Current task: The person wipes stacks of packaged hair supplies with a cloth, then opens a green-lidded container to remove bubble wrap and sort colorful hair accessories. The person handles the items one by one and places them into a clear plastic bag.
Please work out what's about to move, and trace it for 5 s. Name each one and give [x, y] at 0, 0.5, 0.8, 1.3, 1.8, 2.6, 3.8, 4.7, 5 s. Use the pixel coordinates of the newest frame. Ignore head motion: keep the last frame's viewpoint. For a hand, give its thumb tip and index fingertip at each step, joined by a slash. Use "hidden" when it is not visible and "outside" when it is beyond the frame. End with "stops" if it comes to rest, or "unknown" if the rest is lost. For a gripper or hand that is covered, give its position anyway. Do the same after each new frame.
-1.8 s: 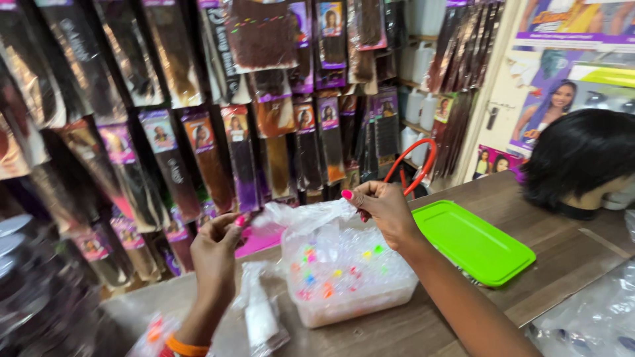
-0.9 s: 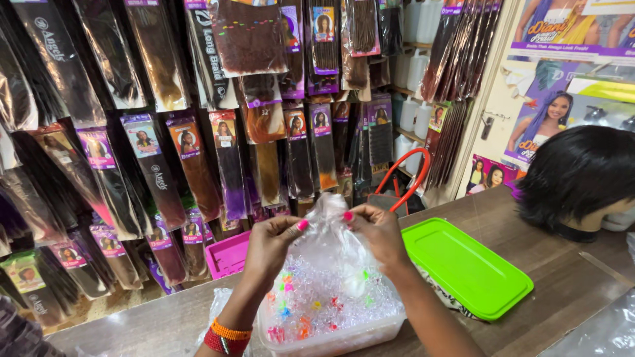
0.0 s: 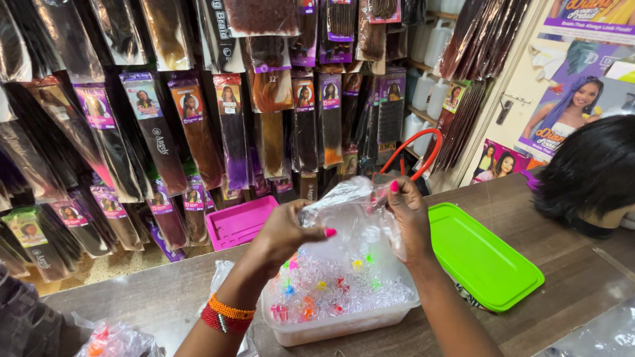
clear plastic bag: [352, 210] [337, 203] [348, 207] [370, 214] [487, 237] [531, 266] [500, 257] stops
crumpled translucent plastic bag: [222, 278] [222, 278] [222, 278] [222, 278] [222, 278] [222, 278] [269, 223] [364, 202] [355, 206]
left hand: [328, 227]/[320, 210] [282, 183]/[298, 197] [298, 198]/[315, 207] [331, 203]/[343, 213] [464, 216]/[460, 214] [475, 250]/[475, 229] [257, 238]/[246, 235] [327, 230]/[322, 211] [323, 214]/[317, 218]
right hand: [393, 188]/[388, 192] [403, 192]/[399, 197] [399, 225]/[386, 206] [438, 219]/[425, 215] [504, 227]/[505, 226] [475, 241]/[491, 214] [265, 219]/[272, 225] [385, 185]/[386, 186] [416, 178]/[400, 171]

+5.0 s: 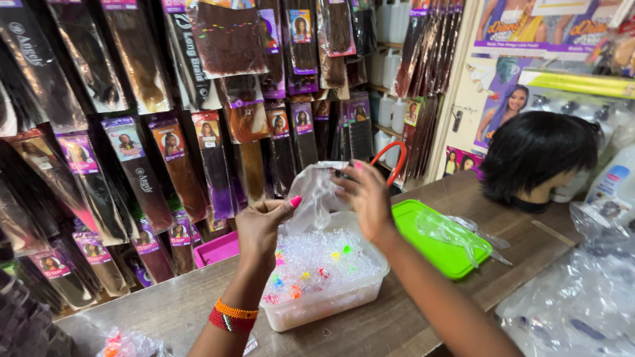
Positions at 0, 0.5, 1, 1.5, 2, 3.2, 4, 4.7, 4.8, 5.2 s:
crumpled translucent plastic bag: [319, 193] [303, 216] [308, 211] [301, 216] [295, 242] [294, 248] [296, 250] [294, 238] [291, 246] [302, 243]
left hand: [295, 201]/[292, 207] [288, 202]/[292, 209] [287, 206]/[284, 197] [274, 218]/[272, 205] [294, 240]/[282, 228] [279, 234]/[276, 232] [287, 242]/[276, 228] [280, 256]/[279, 256] [277, 263]/[277, 264] [279, 250]/[282, 240]
right hand: [364, 167]/[353, 165] [314, 207]/[311, 208] [340, 200]/[335, 199] [319, 219]/[323, 208] [302, 234]/[305, 211] [320, 234]/[308, 230] [325, 229]/[294, 233] [308, 233]/[282, 229] [311, 238]/[293, 239] [328, 231]/[311, 227]

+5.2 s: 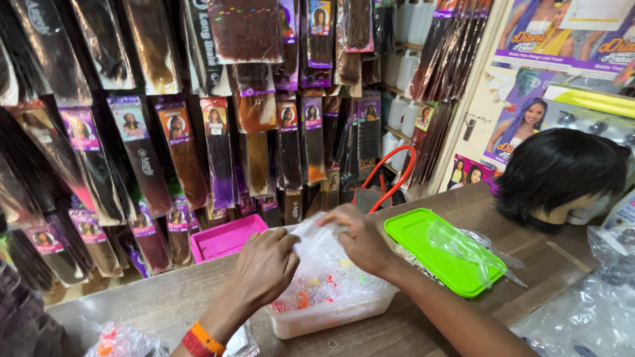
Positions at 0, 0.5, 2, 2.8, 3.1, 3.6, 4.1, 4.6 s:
crumpled translucent plastic bag: [316, 248] [309, 245] [304, 256] [303, 258] [303, 252] stops
left hand: [291, 254]/[295, 244] [313, 288]/[310, 284] [293, 238]/[284, 228] [292, 233]/[291, 238] [289, 233]/[288, 238] [286, 230]/[282, 216] [292, 239]/[275, 242] [280, 228]/[278, 231]
right hand: [343, 238]/[326, 232] [350, 295]/[345, 250] [305, 247]/[303, 239] [297, 215]/[294, 219] [315, 220]/[322, 208] [319, 238]/[329, 225] [313, 226]/[312, 231] [324, 219]/[323, 220]

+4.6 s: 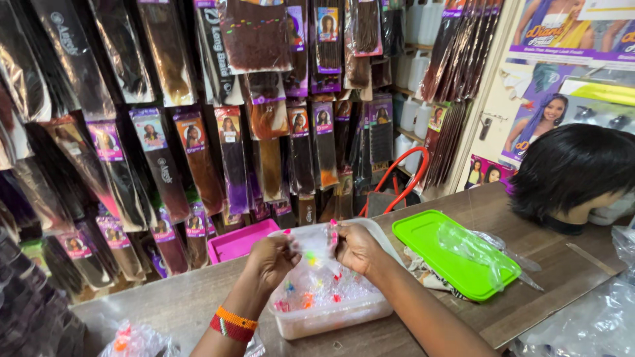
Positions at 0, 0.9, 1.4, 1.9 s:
left hand: [287, 234]/[286, 236] [307, 289]/[300, 284] [292, 265]/[297, 265] [310, 301]/[300, 292]
right hand: [332, 224]/[330, 225] [350, 273]/[351, 258] [314, 235]/[315, 229] [353, 298]/[361, 270]

